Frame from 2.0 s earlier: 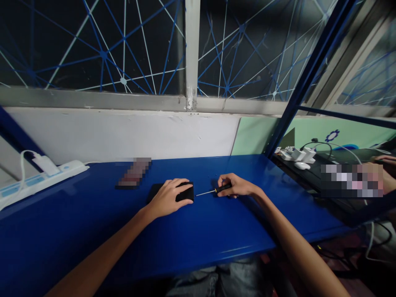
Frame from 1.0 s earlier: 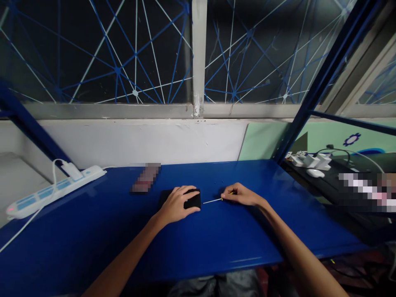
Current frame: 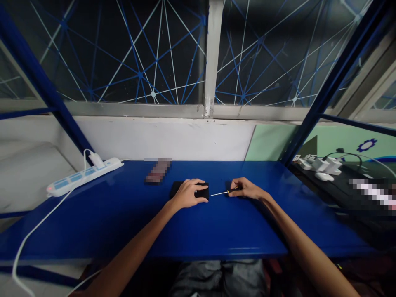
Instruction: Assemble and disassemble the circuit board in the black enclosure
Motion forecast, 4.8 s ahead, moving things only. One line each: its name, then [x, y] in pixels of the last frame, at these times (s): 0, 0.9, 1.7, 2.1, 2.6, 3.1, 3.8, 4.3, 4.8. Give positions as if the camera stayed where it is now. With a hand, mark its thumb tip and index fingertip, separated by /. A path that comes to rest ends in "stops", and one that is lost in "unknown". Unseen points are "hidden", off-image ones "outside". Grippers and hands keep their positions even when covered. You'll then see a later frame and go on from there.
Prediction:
black and yellow screwdriver: [228, 192] [230, 195] [230, 194] [229, 194] [230, 193] [230, 194] [238, 180] [237, 181] [227, 189]
left hand: [208, 202]/[209, 188] [209, 200]/[210, 186] [211, 200]/[210, 185] [211, 200]/[210, 186] [211, 200]/[210, 185] [211, 200]/[210, 185] [210, 199]/[210, 185] [210, 194]/[210, 185] [211, 190]/[210, 189]
right hand: [230, 196]/[234, 193] [231, 198]/[233, 195] [232, 198]/[236, 196] [232, 201]/[234, 192] [230, 194]/[235, 196] [232, 197]/[234, 197] [238, 179]/[241, 184] [237, 180]/[240, 185] [228, 189]/[230, 193]

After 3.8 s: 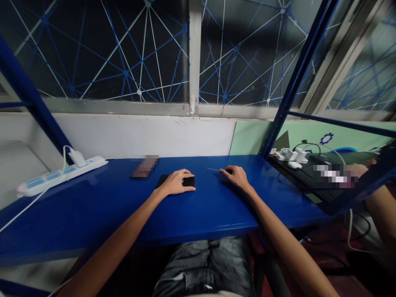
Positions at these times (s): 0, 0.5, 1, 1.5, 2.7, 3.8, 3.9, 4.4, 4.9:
black and yellow screwdriver: [222, 171] [220, 172] [211, 179] [211, 179] [212, 177] [216, 173] stops
left hand: [195, 189]/[196, 176] [195, 184]/[196, 177] [196, 180]/[195, 180] [196, 180]/[194, 181] [195, 178]/[196, 179] [187, 181]/[186, 165] [186, 183]/[184, 164] [174, 176]/[184, 168] [171, 188]/[182, 174]
right hand: [221, 170]/[224, 175] [220, 171]/[223, 176] [211, 178]/[214, 183] [211, 177]/[214, 182] [212, 176]/[214, 181] [217, 172]/[219, 177] stops

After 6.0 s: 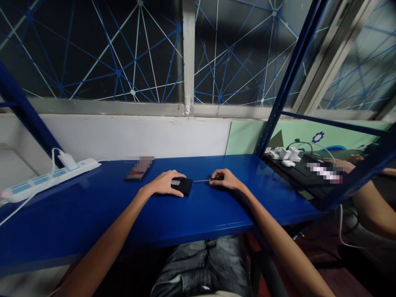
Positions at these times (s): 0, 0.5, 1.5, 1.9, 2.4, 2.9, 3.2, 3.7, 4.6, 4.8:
left hand: [183, 195]/[187, 178] [190, 197]/[191, 180] [193, 198]/[193, 180] [192, 199]/[192, 181] [191, 196]/[192, 178] [192, 192]/[192, 175] stops
right hand: [211, 183]/[213, 181] [212, 179]/[215, 183] [212, 182]/[216, 180] [212, 184]/[215, 178] [211, 181]/[213, 177] [210, 177]/[212, 175] [210, 174]/[214, 175] [210, 175]/[214, 176] stops

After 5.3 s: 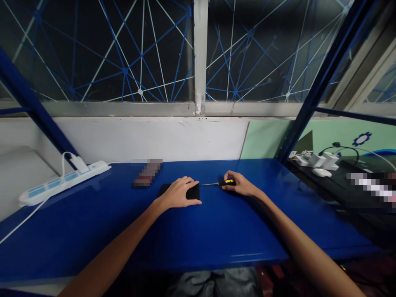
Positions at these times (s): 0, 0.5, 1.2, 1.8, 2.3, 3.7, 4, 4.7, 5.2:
black and yellow screwdriver: [218, 183] [218, 183] [219, 183] [224, 178] [242, 172] [222, 183] stops
left hand: [202, 203]/[200, 182] [202, 203]/[201, 182] [202, 205]/[201, 184] [203, 206]/[203, 184] [203, 205]/[204, 185] [204, 191]/[202, 191] stops
right hand: [222, 187]/[225, 182] [221, 182]/[224, 186] [222, 183]/[225, 186] [226, 177]/[227, 180] [244, 169]/[246, 174] [223, 180]/[224, 184] stops

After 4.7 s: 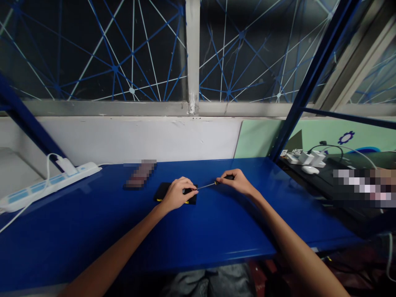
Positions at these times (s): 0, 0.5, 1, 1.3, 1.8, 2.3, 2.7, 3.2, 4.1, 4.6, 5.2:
left hand: [197, 191]/[197, 191] [197, 191]/[196, 191] [198, 190]/[198, 191] [198, 188]/[197, 191] [197, 189]/[197, 191] [197, 189]/[198, 190] [196, 189]/[198, 191] [198, 191]/[200, 190] [194, 191]/[194, 178] stops

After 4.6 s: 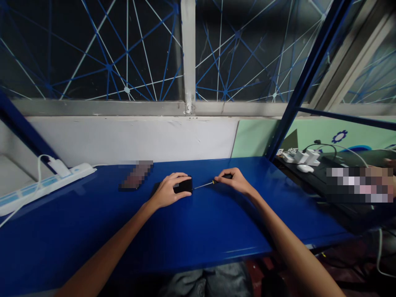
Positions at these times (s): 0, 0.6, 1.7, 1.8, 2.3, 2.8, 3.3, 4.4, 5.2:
black and yellow screwdriver: [214, 181] [213, 183] [214, 190] [215, 190] [212, 188] [211, 182] [213, 183] [210, 183] [209, 183]
left hand: [191, 193]/[192, 179] [191, 194]/[192, 180] [192, 198]/[194, 184] [192, 198]/[194, 183] [187, 198]/[189, 183] [187, 192]/[189, 178] [189, 189]/[191, 177] [190, 185]/[192, 185] [189, 185]/[191, 186]
right hand: [215, 178]/[216, 183] [216, 184]/[218, 181] [216, 190]/[221, 193] [216, 188]/[221, 194] [214, 189]/[218, 192] [213, 184]/[216, 181] [213, 183]/[216, 185] [211, 186]/[212, 185] [210, 186]/[211, 185]

